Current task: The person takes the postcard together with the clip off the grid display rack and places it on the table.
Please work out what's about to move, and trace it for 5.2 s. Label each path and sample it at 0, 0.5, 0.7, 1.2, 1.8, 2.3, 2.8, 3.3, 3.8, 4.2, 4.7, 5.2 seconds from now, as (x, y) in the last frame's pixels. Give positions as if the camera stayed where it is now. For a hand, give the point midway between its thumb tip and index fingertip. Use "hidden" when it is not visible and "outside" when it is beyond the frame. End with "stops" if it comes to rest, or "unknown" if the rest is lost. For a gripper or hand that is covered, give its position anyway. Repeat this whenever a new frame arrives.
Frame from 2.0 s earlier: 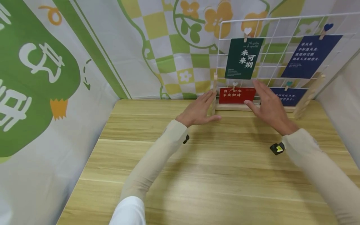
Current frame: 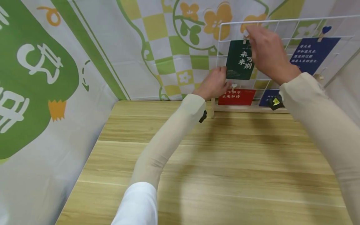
dark green postcard: (242, 60) (242, 60) (242, 61) (242, 61) (242, 62) (241, 61) (239, 64) (231, 70) (216, 75) (202, 83) (185, 91) (173, 99)
white heart clip: (246, 36) (245, 38) (245, 39) (245, 40) (245, 40) (245, 41) (247, 36) (254, 39) (260, 43) (264, 47) (268, 53) (274, 67)
left hand: (222, 76) (222, 74) (221, 72) (221, 66) (221, 65) (221, 64) (219, 65) (209, 72) (194, 77) (182, 84) (167, 95) (157, 102)
right hand: (241, 37) (239, 35) (239, 36) (239, 34) (238, 31) (238, 32) (241, 30) (250, 29) (256, 37) (260, 43) (266, 49) (270, 63)

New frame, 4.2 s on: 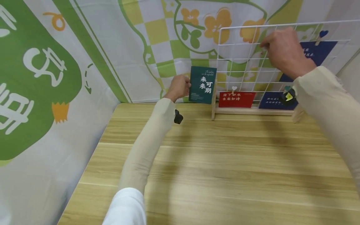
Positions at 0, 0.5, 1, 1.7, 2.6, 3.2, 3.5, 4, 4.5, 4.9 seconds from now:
dark green postcard: (202, 85) (185, 94) (171, 102) (161, 112) (155, 121) (153, 124) stops
white heart clip: (263, 51) (267, 56) (272, 70) (274, 86) (281, 106) (281, 117) (280, 122) (281, 128) stops
left hand: (183, 87) (168, 97) (158, 105) (150, 113) (141, 123) (138, 127) (138, 129) stops
right hand: (259, 46) (265, 52) (269, 66) (270, 79) (273, 101) (273, 113) (273, 118) (274, 125) (273, 127) (273, 128)

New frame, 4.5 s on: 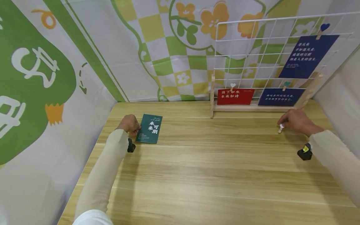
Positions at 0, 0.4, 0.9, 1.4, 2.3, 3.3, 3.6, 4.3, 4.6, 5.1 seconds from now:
left hand: (135, 129) (135, 130) (135, 130) (135, 131) (134, 130) (160, 107) (170, 102) (197, 96) (211, 95) (231, 87)
right hand: (273, 125) (273, 126) (272, 125) (272, 126) (273, 126) (280, 114) (283, 109) (299, 89) (310, 76) (327, 48)

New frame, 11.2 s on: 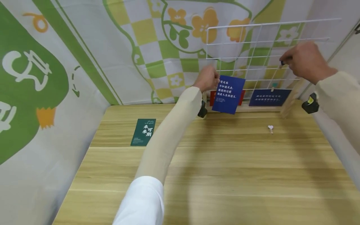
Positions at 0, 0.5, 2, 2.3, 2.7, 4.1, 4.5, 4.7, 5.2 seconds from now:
blue portrait postcard: (228, 94) (213, 102) (175, 122) (174, 125) stops
blue heart clip: (282, 64) (277, 75) (272, 105) (270, 109) (266, 117) (263, 128) stops
left hand: (213, 83) (199, 89) (163, 113) (162, 116) (161, 118) stops
right hand: (277, 63) (272, 72) (266, 102) (263, 107) (259, 114) (255, 125) stops

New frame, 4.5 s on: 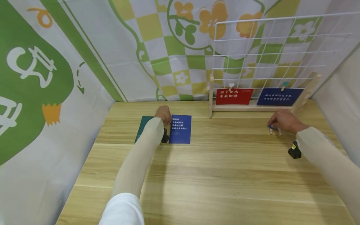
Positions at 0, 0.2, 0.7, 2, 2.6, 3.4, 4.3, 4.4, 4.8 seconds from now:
left hand: (166, 120) (165, 120) (165, 119) (164, 119) (171, 115) (201, 109) (216, 90) stops
right hand: (263, 125) (262, 125) (262, 125) (263, 125) (262, 120) (245, 102) (224, 87) (223, 87) (224, 90)

